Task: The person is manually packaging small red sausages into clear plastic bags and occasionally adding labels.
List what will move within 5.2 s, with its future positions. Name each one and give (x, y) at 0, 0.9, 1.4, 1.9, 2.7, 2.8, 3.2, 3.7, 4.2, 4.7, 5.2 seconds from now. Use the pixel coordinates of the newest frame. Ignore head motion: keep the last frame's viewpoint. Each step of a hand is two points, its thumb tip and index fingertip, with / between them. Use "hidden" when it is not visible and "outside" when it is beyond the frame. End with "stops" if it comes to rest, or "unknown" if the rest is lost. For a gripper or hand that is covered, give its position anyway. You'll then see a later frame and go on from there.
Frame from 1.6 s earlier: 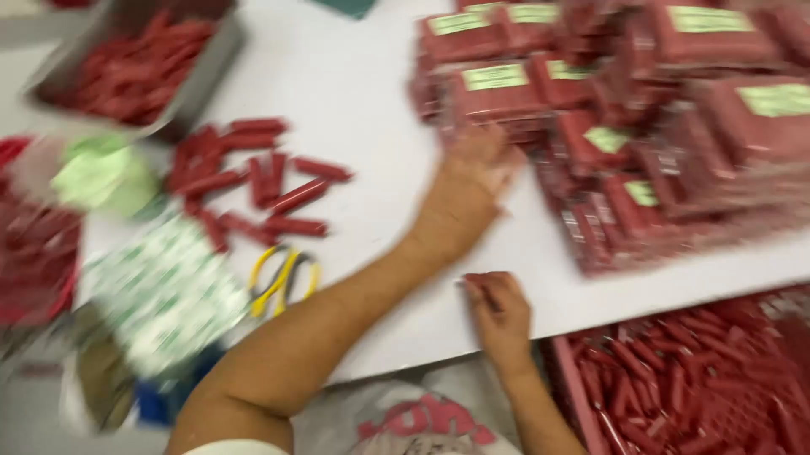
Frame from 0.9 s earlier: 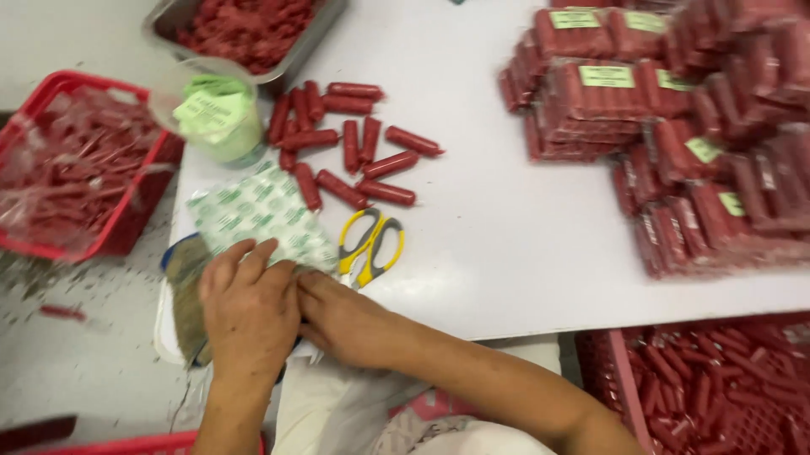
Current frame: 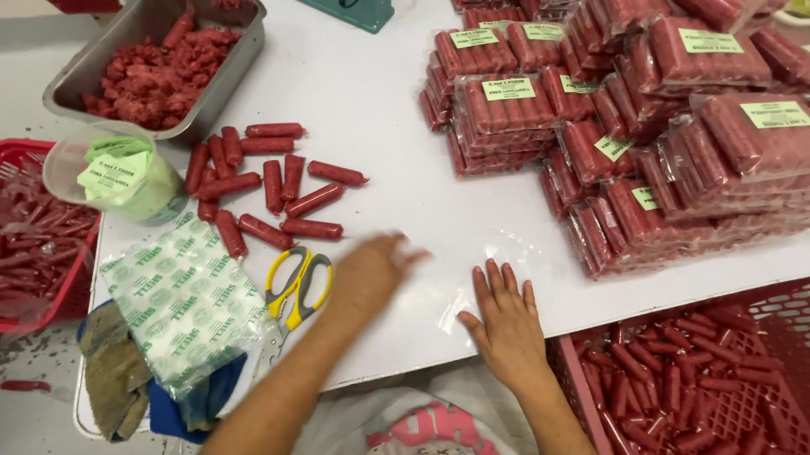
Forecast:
clear plastic bag: (475, 281) (473, 264) (482, 266) (488, 254) (486, 255) (490, 253) stops
red sausage: (314, 200) (361, 203) (350, 277) (396, 251) (396, 251) (396, 251) (396, 251) (396, 251) (396, 251) (396, 251) (411, 250)
red sausage: (311, 229) (311, 229) (311, 229) (311, 229) (311, 229) (311, 229) (311, 229) (311, 229) (311, 229) (311, 229) (411, 265)
red sausage: (337, 173) (337, 173) (337, 173) (321, 168) (418, 296) stops
red sausage: (292, 177) (292, 177) (292, 177) (292, 177) (292, 177) (292, 177) (292, 177) (306, 173) (360, 210) (367, 208) (403, 241)
left hand: (425, 257)/(401, 240) (361, 220)/(366, 178) (349, 292)/(353, 248) (349, 195)/(378, 167) (376, 223)/(389, 205) (433, 295)/(442, 280) (444, 290)/(450, 277) (308, 186)/(299, 158) (341, 234)/(344, 222) (365, 221)/(367, 195) (407, 280)/(420, 241)
right hand: (462, 316)/(477, 269) (465, 317)/(459, 314) (471, 323)/(459, 309) (489, 308)/(467, 292) (489, 302)/(467, 293) (488, 301)/(467, 292) (490, 311)/(469, 291) (481, 303)/(469, 288) stops

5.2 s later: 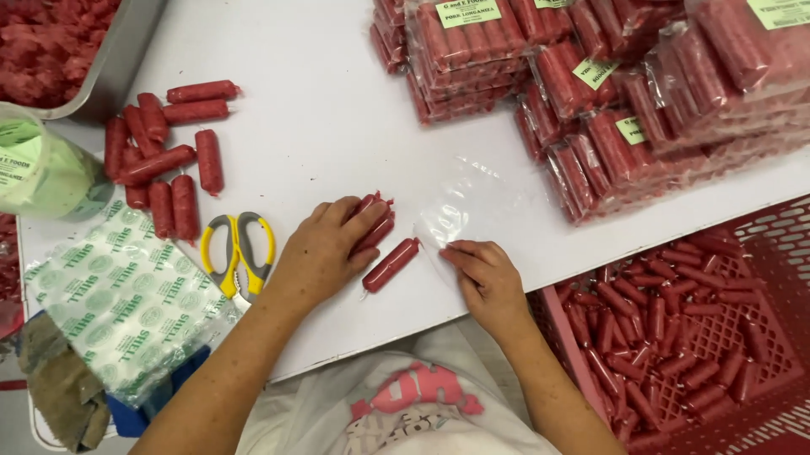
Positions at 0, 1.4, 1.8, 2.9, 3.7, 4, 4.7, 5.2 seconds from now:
clear plastic bag: (464, 209) (430, 237) (424, 265) (383, 272) (384, 257) (378, 259) (375, 254) (375, 267)
red sausage: (372, 217) hidden hidden hidden hidden hidden hidden (381, 250)
red sausage: (376, 233) hidden hidden hidden hidden hidden hidden (381, 272)
red sausage: (391, 264) (407, 351) hidden hidden (405, 280) (397, 283) (403, 276) (410, 289)
red sausage: (363, 207) (376, 327) (376, 304) (375, 248) (388, 235) (373, 236) (365, 228) (374, 232)
left hand: (373, 250)/(383, 205) (397, 373)/(397, 296) (409, 333)/(408, 314) (394, 327)/(392, 266) (395, 269)/(384, 248) (386, 280)/(380, 251) (363, 293)/(381, 270) (175, 176)/(198, 156)
right hand: (461, 265)/(444, 254) (463, 301)/(418, 261) (436, 322)/(389, 289) (427, 260)/(417, 230) (424, 253)/(411, 229) (411, 259)/(386, 241) (408, 234)/(390, 225) (418, 245)/(412, 214)

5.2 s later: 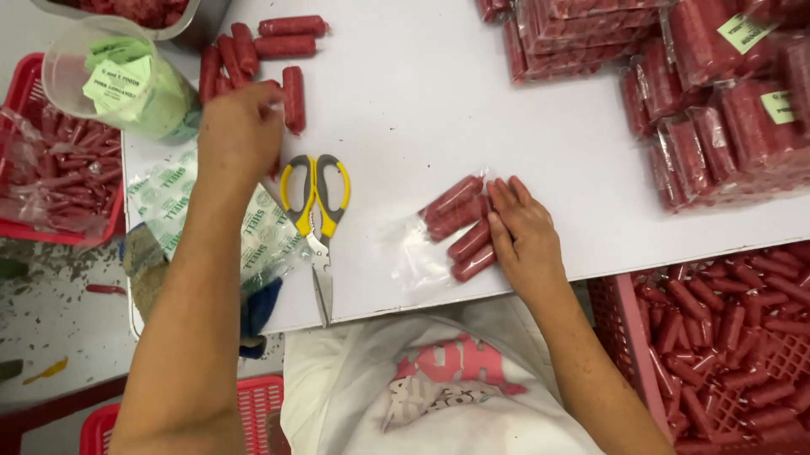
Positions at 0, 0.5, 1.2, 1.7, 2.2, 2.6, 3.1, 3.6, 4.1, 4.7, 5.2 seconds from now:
clear plastic bag: (445, 234) (443, 231) (444, 237) (460, 240) (465, 243) (480, 232) (499, 208) (486, 225) (482, 213) (490, 227) (505, 229)
red sausage: (476, 262) (477, 259) (476, 265) (497, 259) (503, 263) (511, 258) (542, 217) hidden hidden (526, 228) (540, 236)
red sausage: (451, 198) (451, 198) (449, 205) (456, 206) (458, 209) (461, 203) (479, 179) (462, 207) (455, 186) (455, 192) (479, 193)
red sausage: (294, 99) (336, 150) (393, 274) (445, 255) (453, 257) (478, 229) (505, 194) hidden hidden hidden hidden
left hand: (264, 118)/(286, 100) (344, 175)/(309, 108) (387, 290)/(378, 270) (425, 297)/(419, 265) (429, 301)/(418, 282) (465, 253)/(464, 246) (437, 245)/(416, 210) (441, 275)/(436, 278) (441, 277)/(437, 280) (497, 272)/(504, 225) (488, 270)/(504, 231)
right hand: (494, 218)/(491, 185) (495, 213)/(492, 184) (494, 218)/(488, 189) (540, 199)/(528, 161) (528, 195)/(477, 165) (513, 192)/(481, 157) (448, 269)/(454, 211) (467, 247)/(471, 215) (453, 223)/(450, 215) (517, 293)/(505, 285) (510, 304)/(503, 289)

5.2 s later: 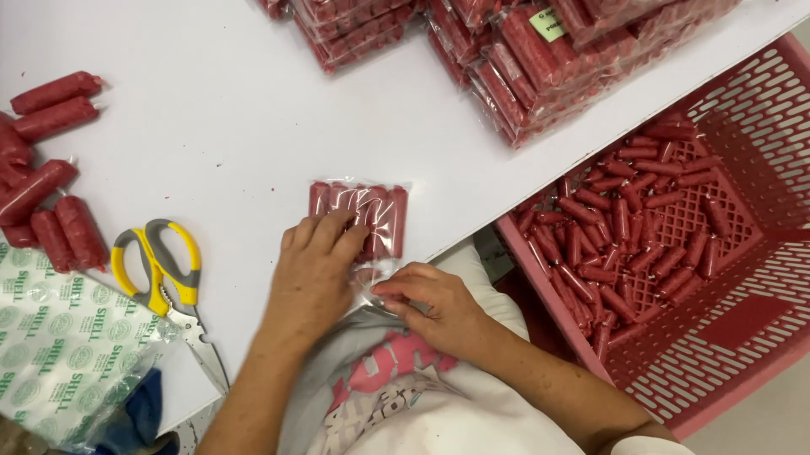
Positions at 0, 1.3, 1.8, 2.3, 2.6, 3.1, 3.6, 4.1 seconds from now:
clear plastic bag: (361, 227) (324, 254) (310, 257) (320, 254) (335, 249) (346, 243) (350, 241) (327, 245)
light green paper label: hidden hidden hidden (166, 274) (307, 258) (337, 258) (362, 239) (345, 241)
left hand: (369, 270)/(364, 228) outside outside (163, 283)/(146, 265) (300, 262)/(293, 255) (335, 255)/(326, 264) (339, 253)/(335, 258) (235, 234)/(236, 225)
right hand: (385, 301)/(373, 289) (341, 283)/(318, 225) (339, 284)/(321, 218) (353, 305)/(323, 203) (354, 307)/(327, 199) (354, 301)/(331, 193) (354, 297)/(331, 201) (351, 298)/(328, 205)

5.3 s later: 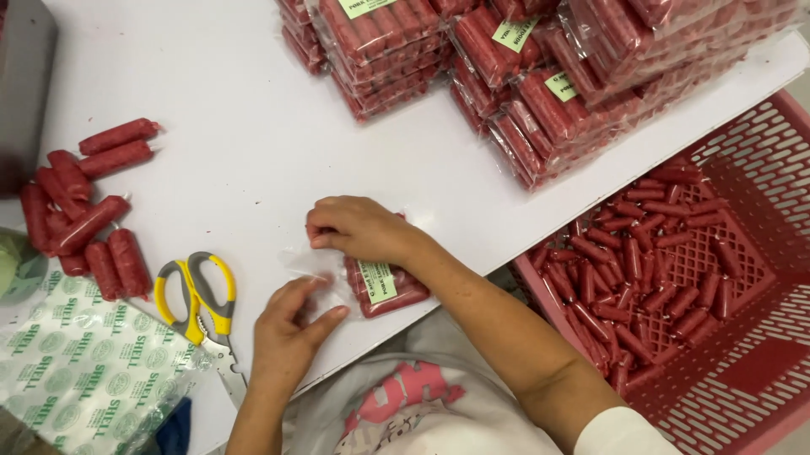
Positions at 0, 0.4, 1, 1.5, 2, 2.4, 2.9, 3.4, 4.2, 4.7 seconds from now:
clear plastic bag: (373, 276) (326, 269) (383, 292) (380, 279) (387, 256) (412, 184) (421, 132) stops
light green paper label: (377, 279) hidden hidden hidden hidden (407, 186) (414, 124) stops
clear plastic bag: hidden hidden hidden hidden hidden hidden hidden hidden (315, 308) (358, 251)
left hand: (343, 311)/(329, 283) (312, 368)/(224, 246) (330, 319)/(344, 303) (392, 333)/(356, 302) (377, 279)/(376, 243) (388, 225)/(368, 226) (382, 293)/(375, 267) (112, 438)/(112, 436) (288, 333)/(288, 332) (204, 157)/(176, 154)
right hand: (315, 242)/(322, 244) (401, 243)/(393, 241) (420, 281)/(412, 274) (420, 255)/(431, 193) (410, 263)/(412, 200) (396, 228)/(402, 161) (409, 170)/(413, 120) (244, 430)/(197, 451) (315, 259)/(306, 204) (360, 306)/(350, 245)

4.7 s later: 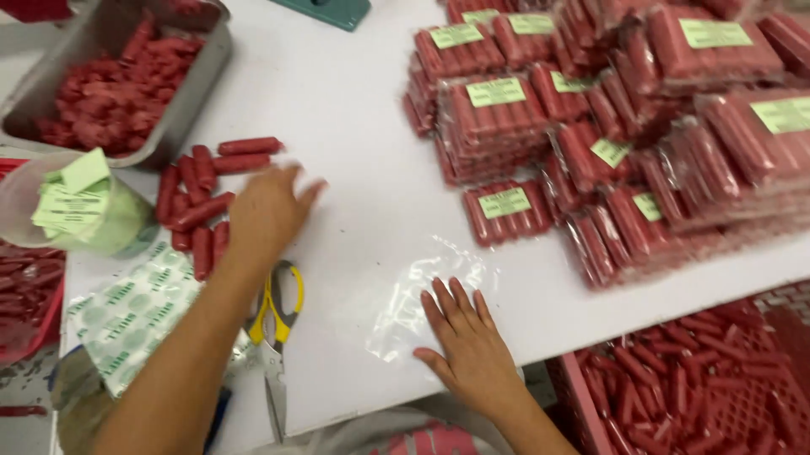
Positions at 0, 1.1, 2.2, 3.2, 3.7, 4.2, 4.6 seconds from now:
clear plastic bag: (428, 301) (433, 304) (451, 303) (452, 299) (450, 307) stops
red sausage: (249, 147) (356, 187) (424, 281) (409, 264) (399, 274) (419, 277) (378, 263)
red sausage: (242, 163) hidden (400, 224) (398, 253) (394, 262) (412, 255) (371, 242)
red sausage: (202, 211) (202, 211) (202, 211) (202, 211) (202, 211) (405, 247) (359, 231)
red sausage: (204, 168) (204, 168) (204, 168) (204, 168) (331, 219) hidden hidden
left hand: (321, 183)/(297, 173) (357, 213)/(365, 182) (406, 238)/(404, 226) (395, 279)/(416, 257) (339, 225)/(336, 197) (414, 287)/(425, 249) (363, 282)/(377, 238)
right hand: (415, 353)/(424, 294) (415, 374)/(417, 361) (447, 369)/(425, 352) (432, 372)/(423, 350) (438, 373)/(417, 361) (437, 378)/(413, 362) (432, 380)/(412, 365)

